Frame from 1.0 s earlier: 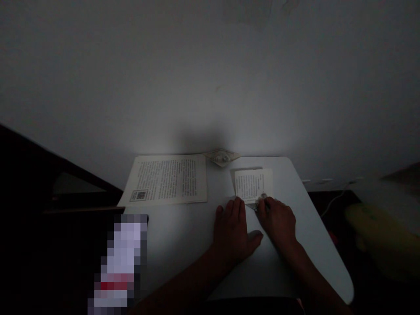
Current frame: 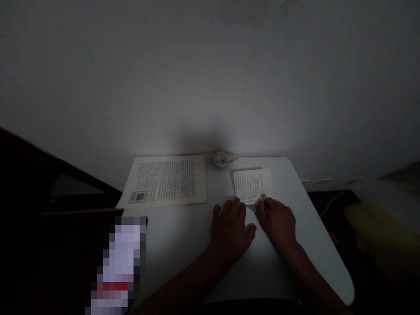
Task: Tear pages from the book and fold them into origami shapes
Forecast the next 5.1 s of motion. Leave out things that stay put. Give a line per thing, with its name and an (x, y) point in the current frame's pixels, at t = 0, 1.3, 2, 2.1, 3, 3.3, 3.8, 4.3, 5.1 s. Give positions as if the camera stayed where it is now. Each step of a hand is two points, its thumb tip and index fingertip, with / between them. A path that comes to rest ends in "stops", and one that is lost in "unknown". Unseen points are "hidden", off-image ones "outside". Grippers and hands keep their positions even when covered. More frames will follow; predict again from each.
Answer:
partly folded printed book page: (253, 190) (254, 190) (256, 193) (256, 193) (256, 192) (261, 192) (262, 227) (262, 228) (262, 208)
left hand: (253, 226)/(246, 206) (252, 226)/(243, 203) (252, 226)/(243, 203) (252, 226)/(243, 203) (248, 219)/(242, 201) (233, 202)/(221, 182) (240, 213)/(246, 210) (242, 229)/(249, 223) (238, 215)/(235, 214)
right hand: (261, 201)/(264, 208) (252, 207)/(266, 199) (269, 221)/(279, 214) (272, 223)/(281, 217) (269, 188)/(272, 184) (286, 195)/(287, 193) (278, 230)/(276, 217) (277, 229)/(265, 221) (270, 221)/(267, 214)

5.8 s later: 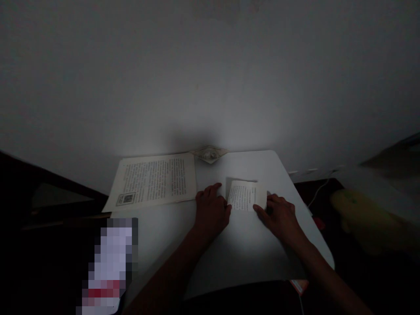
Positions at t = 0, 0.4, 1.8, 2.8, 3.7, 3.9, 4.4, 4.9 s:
left hand: (227, 207)/(225, 208) (228, 207)/(225, 208) (229, 207)/(224, 206) (225, 207)/(229, 206) (233, 225)/(237, 211) stops
right hand: (256, 206)/(260, 210) (238, 205)/(264, 185) (262, 205)/(265, 194) (244, 209)/(241, 206) (240, 219)/(231, 203) (238, 221)/(231, 203) (244, 198)/(243, 181) (237, 192)/(235, 178)

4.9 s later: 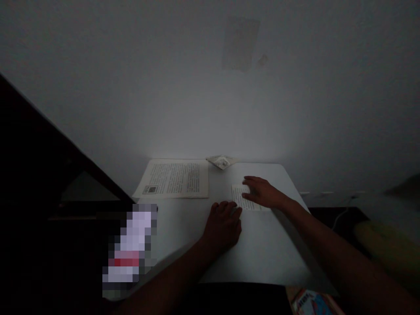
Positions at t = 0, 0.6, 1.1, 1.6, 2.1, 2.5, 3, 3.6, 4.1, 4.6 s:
partly folded printed book page: (249, 197) (240, 194) (250, 216) (246, 211) (247, 203) (248, 201) (251, 197) (255, 197) stops
left hand: (239, 222)/(243, 211) (222, 203)/(225, 201) (235, 215)/(231, 213) (232, 212)/(231, 213) (232, 212)/(232, 212) (231, 208)/(231, 208) (257, 232)/(253, 209) (259, 229)/(251, 206) (261, 234)/(253, 208) (261, 233)/(250, 207)
right hand: (245, 195)/(244, 184) (244, 195)/(240, 196) (255, 237)/(247, 234) (250, 236)/(244, 230) (250, 217)/(249, 217) (250, 209)/(257, 217) (253, 203)/(258, 210) (257, 200)/(260, 207) stops

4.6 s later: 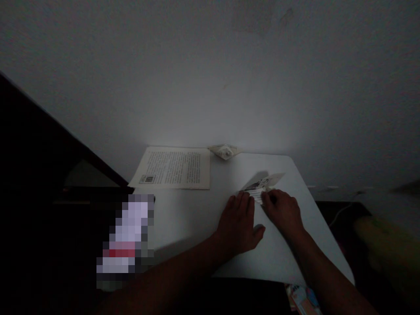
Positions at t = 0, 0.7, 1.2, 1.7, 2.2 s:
left hand: (264, 229)/(254, 201) (264, 229)/(255, 201) (263, 228)/(250, 197) (263, 228)/(250, 196) (260, 225)/(247, 195)

